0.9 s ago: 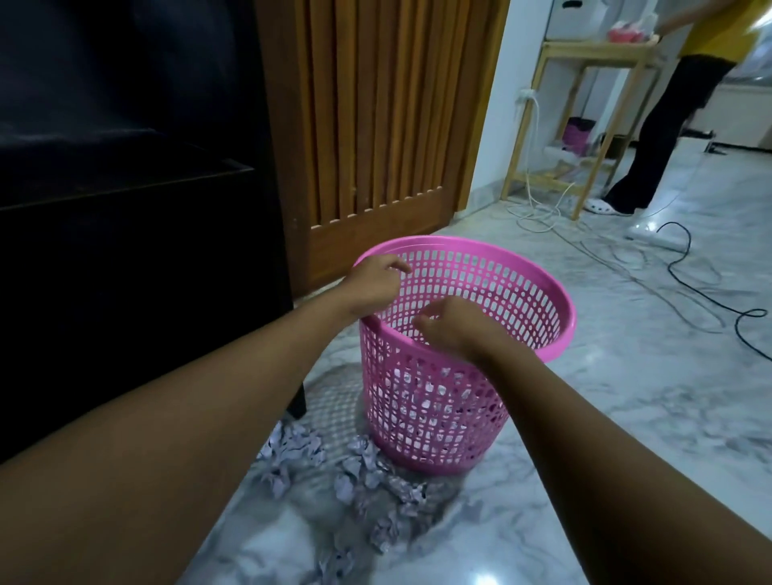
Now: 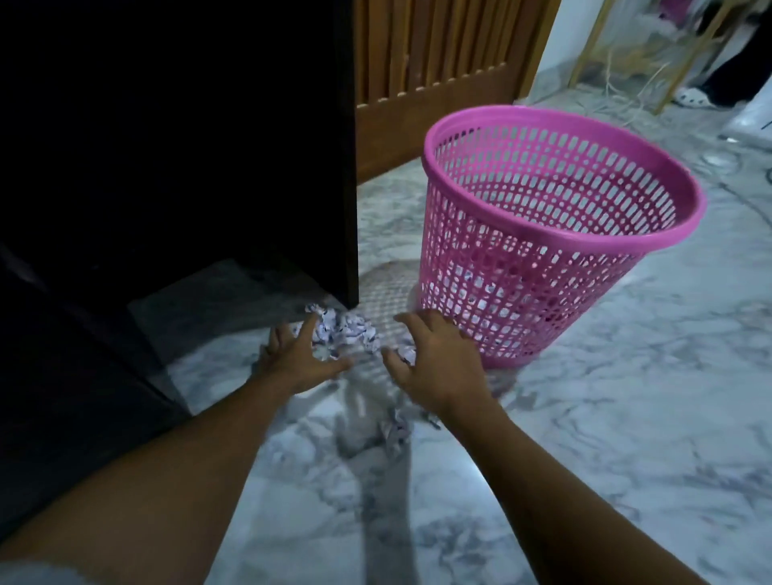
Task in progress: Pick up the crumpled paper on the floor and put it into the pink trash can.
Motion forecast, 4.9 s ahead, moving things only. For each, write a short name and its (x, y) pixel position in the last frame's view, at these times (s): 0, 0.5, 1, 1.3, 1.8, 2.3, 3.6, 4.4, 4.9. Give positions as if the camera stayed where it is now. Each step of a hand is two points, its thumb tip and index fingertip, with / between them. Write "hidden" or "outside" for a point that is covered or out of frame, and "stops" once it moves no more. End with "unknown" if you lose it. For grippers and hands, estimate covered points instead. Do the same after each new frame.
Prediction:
bunch of crumpled white paper: (335, 329) (335, 329) (349, 332) (333, 324) (333, 313) (338, 316) (351, 327) (436, 351) (424, 336)
bunch of crumpled white paper: (403, 359) (403, 359) (398, 386) (403, 382) (394, 350) (381, 363) (389, 364) (491, 378) (472, 349)
left hand: (354, 359)/(312, 311) (366, 363)/(335, 318) (357, 356)/(347, 352) (336, 341)/(327, 344) (331, 325)/(321, 322) (333, 330)/(330, 322) (352, 338)/(348, 336) (441, 348)/(438, 343) (432, 341)/(425, 350)
right hand: (383, 348)/(396, 315) (399, 421)/(438, 364) (380, 427)/(384, 408) (396, 423)/(399, 417) (400, 348)/(402, 347) (364, 378)/(376, 325) (382, 362)/(388, 362) (476, 377)/(483, 395) (455, 354)/(462, 368)

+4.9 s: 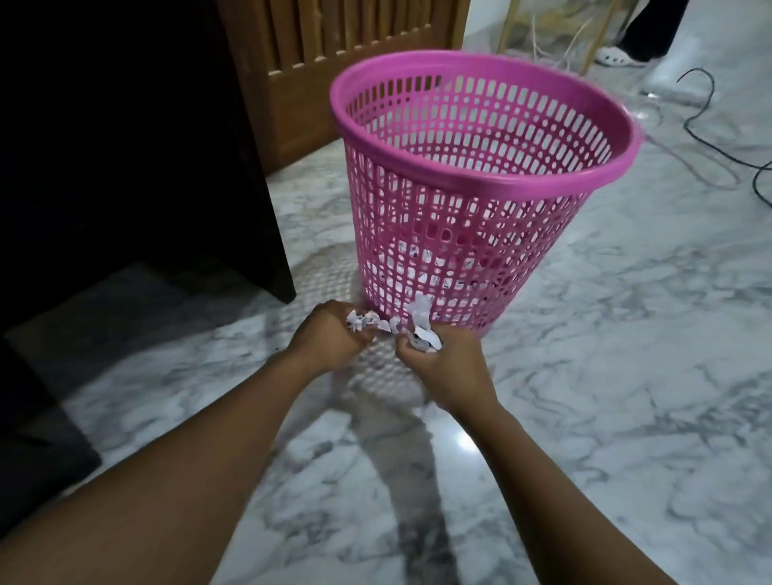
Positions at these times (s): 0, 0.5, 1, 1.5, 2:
pink plastic mesh trash can: (464, 193) (464, 193) (464, 193) (427, 242) (280, 341)
bunch of crumpled white paper: (362, 321) (331, 3) hidden hidden hidden
bunch of crumpled white paper: (420, 328) outside (524, 181) hidden hidden
left hand: (377, 326)/(369, 337) outside (465, 96)/(449, 80) (323, 178)/(308, 158) outside
right hand: (399, 336)/(409, 350) outside/(467, 2) (526, 56)/(533, 60) (543, 136)/(563, 121) (398, 148)/(417, 170)

